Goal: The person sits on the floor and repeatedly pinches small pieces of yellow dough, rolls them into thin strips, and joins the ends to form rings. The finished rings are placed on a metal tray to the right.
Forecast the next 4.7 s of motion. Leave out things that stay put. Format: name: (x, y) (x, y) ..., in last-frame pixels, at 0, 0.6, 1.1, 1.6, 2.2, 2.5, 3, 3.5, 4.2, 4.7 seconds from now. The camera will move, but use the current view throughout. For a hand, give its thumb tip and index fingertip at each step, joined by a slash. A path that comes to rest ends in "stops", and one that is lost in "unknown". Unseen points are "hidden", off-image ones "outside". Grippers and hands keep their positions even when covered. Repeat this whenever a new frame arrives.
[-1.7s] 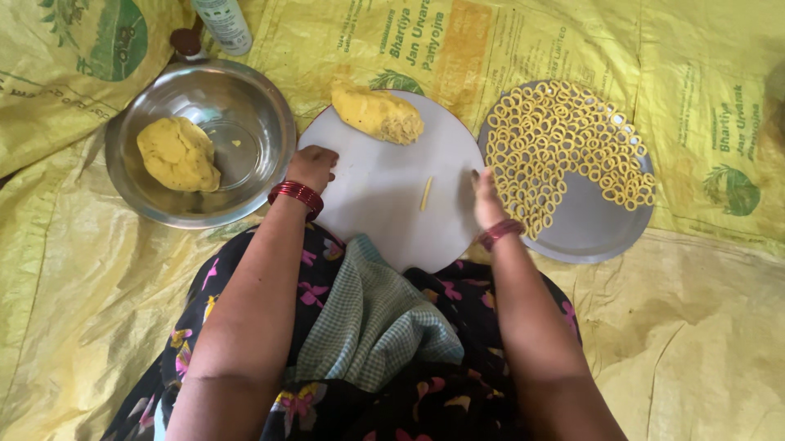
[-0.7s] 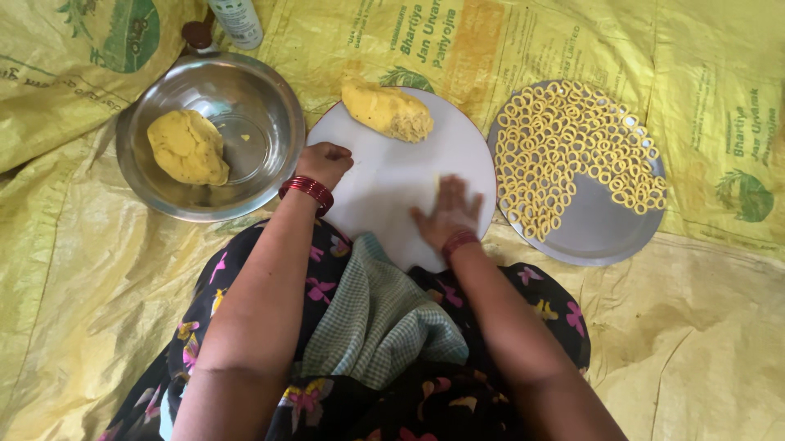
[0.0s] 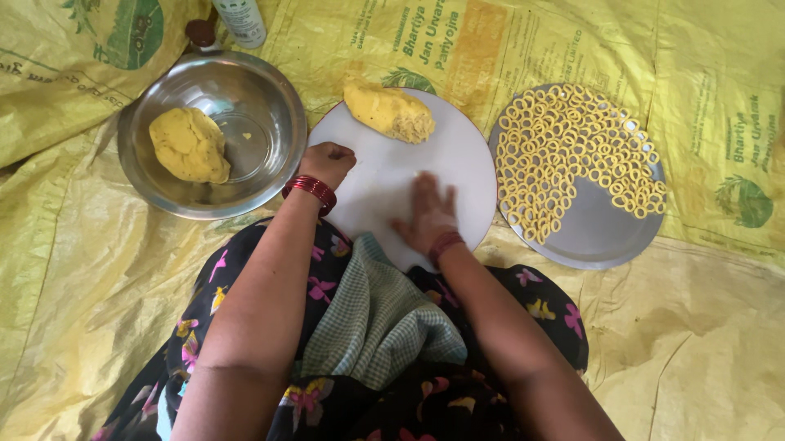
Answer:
small yellow dough strip (ring): (439, 188) (440, 186) (443, 184) (439, 182) (403, 206) (430, 180) (420, 181) (428, 178) (440, 184) (441, 184)
right hand: (392, 220)/(420, 177) (416, 212)/(458, 185) (422, 205)/(463, 180) (417, 205)/(458, 181) (367, 248)/(387, 212) (410, 200)/(442, 173) (401, 206)/(428, 175) (409, 204)/(439, 163) (430, 203)/(464, 165) (393, 224)/(414, 179)

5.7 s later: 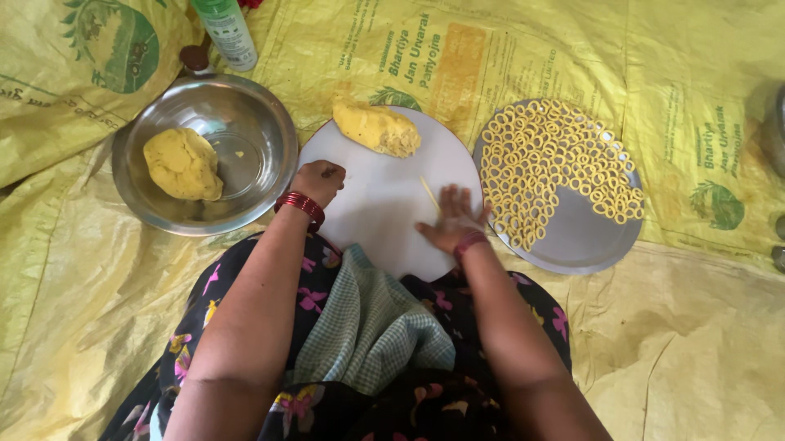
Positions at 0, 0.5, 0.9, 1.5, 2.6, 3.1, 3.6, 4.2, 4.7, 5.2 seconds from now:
small yellow dough strip (ring): (429, 192) (430, 188) (431, 188) (402, 209) (396, 213) (387, 219) (397, 210) (396, 199) (400, 200) (401, 216)
left hand: (342, 171)/(341, 173) (341, 171)/(339, 173) (341, 172)/(338, 174) (343, 171)/(340, 173) (345, 170)/(339, 182) (374, 187)/(383, 206) (380, 219)/(383, 222) (386, 197)/(388, 200) (395, 204)/(395, 200) (398, 222)/(398, 213)
right hand: (416, 226)/(445, 186) (405, 233)/(436, 197) (412, 218)/(448, 189) (368, 252)/(383, 218) (405, 228)/(412, 227) (403, 219)/(397, 210) (413, 210)/(412, 199) (406, 215)/(405, 206) (402, 216)/(402, 209) (407, 218)/(409, 209)

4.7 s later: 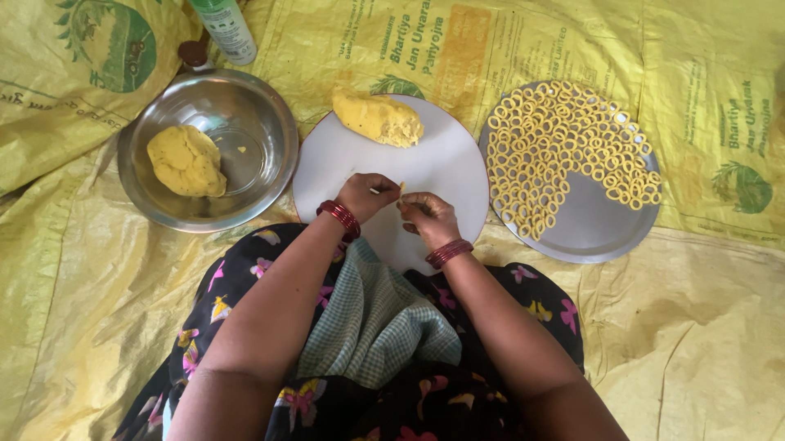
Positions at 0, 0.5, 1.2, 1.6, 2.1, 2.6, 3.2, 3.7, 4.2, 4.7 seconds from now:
small yellow dough strip (ring): (401, 190) (403, 206) (401, 208) (404, 203) (404, 206) (404, 197) (406, 198) (410, 198) (405, 206) (388, 190)
left hand: (396, 194)/(397, 190) (400, 212)/(399, 203) (397, 210)/(394, 210) (395, 202)/(398, 204) (397, 197)/(395, 206) (394, 189)/(396, 196) (396, 189)/(398, 202) (402, 188)/(405, 197) (404, 204)/(405, 206) (386, 175)/(390, 185)
right hand: (404, 206)/(404, 199) (409, 208)/(412, 198) (423, 205)/(420, 197) (411, 205)/(406, 196) (411, 206)/(403, 198) (417, 198)/(413, 182) (421, 197)/(417, 180) (420, 201)/(419, 181) (425, 196)/(422, 185) (431, 198)/(429, 190)

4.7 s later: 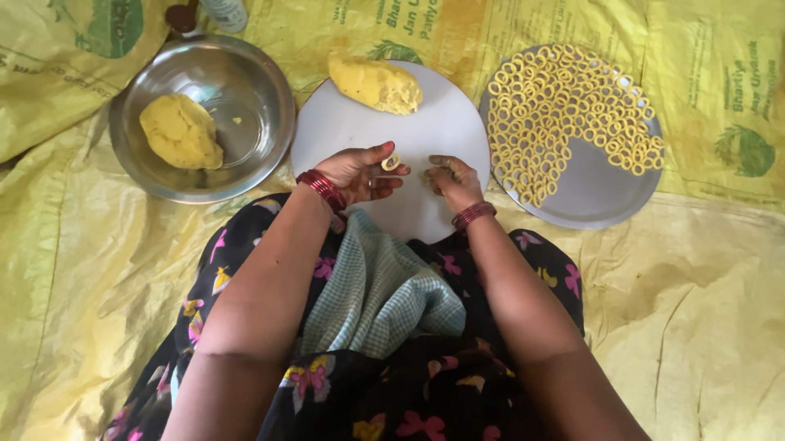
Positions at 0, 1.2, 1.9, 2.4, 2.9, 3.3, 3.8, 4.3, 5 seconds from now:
small yellow dough strip (ring): (390, 162) (406, 169) (579, 153) hidden hidden hidden hidden hidden hidden
left hand: (388, 145)/(392, 157) (403, 166)/(398, 175) (377, 145)/(380, 150) (368, 146)/(373, 148) (365, 147)/(370, 147) (364, 144)/(367, 143) (356, 136)/(357, 137) (357, 134)/(356, 133) (358, 141)/(356, 139)
right hand: (433, 170)/(430, 161) (412, 174)/(408, 160) (576, 149)/(578, 150) (586, 149)/(588, 151) (593, 149)/(591, 149) (535, 122)/(535, 120) (421, 116)/(427, 102) (402, 123)/(388, 95) (422, 152)/(406, 134)

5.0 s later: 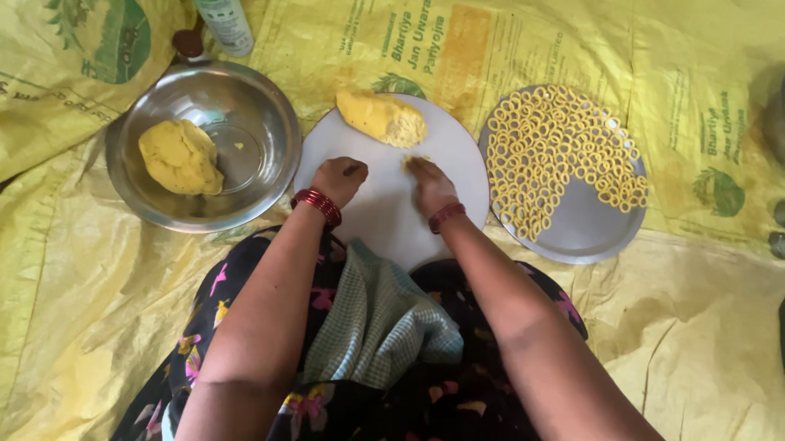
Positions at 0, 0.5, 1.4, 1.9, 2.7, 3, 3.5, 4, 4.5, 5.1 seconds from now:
small yellow dough piece: (408, 163) (428, 202) (427, 184) hidden hidden hidden hidden hidden hidden (439, 174)
left hand: (366, 171)/(363, 169) (369, 178)/(368, 181) (377, 180)/(374, 180) (377, 176)/(374, 176) (382, 176)/(379, 172) (380, 179)/(377, 175) (378, 178)/(374, 174) (376, 178)/(372, 175) (369, 177)/(365, 174) (368, 176)/(365, 174)
right hand: (425, 181)/(410, 164) (434, 219)/(423, 208) (475, 162)/(472, 156) (400, 202)/(432, 173) (431, 174)/(455, 146) (448, 185)/(479, 165) (441, 183)/(473, 159) (422, 178)/(450, 156) (418, 175)/(440, 147) (442, 165)/(467, 143)

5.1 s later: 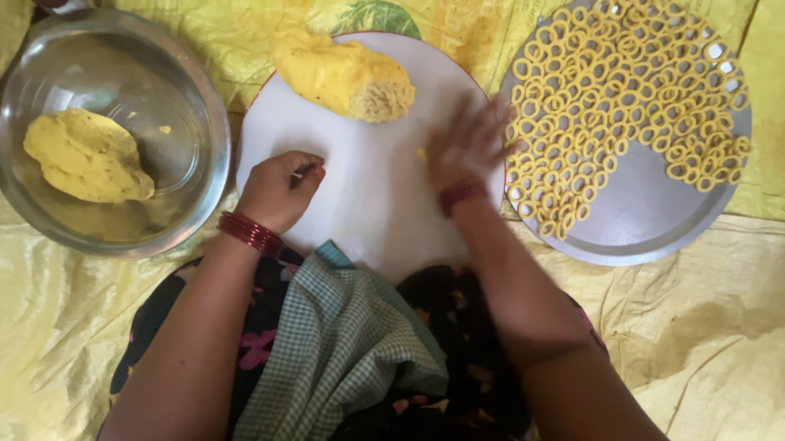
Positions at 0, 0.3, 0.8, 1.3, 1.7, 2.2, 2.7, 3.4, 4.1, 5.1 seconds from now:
small yellow dough piece: (422, 156) hidden hidden hidden (412, 165) (398, 160) (397, 165) (395, 172) (372, 181) (410, 182)
left hand: (319, 171)/(318, 162) (322, 167)/(319, 157) (321, 167)/(319, 159) (320, 170)/(317, 164) (311, 166)/(308, 163) (307, 163)/(304, 161) (305, 160)/(302, 159) (314, 159)/(312, 156) (312, 163)/(311, 159) (317, 160)/(317, 154)
right hand: (434, 129)/(471, 94) (334, 215)/(343, 163) (352, 190)/(366, 143) (376, 165)/(396, 119) (423, 132)/(458, 90) (396, 146)/(429, 102) (358, 177)/(377, 131) (411, 152)/(441, 106) (385, 168)/(401, 121) (441, 185)/(439, 172)

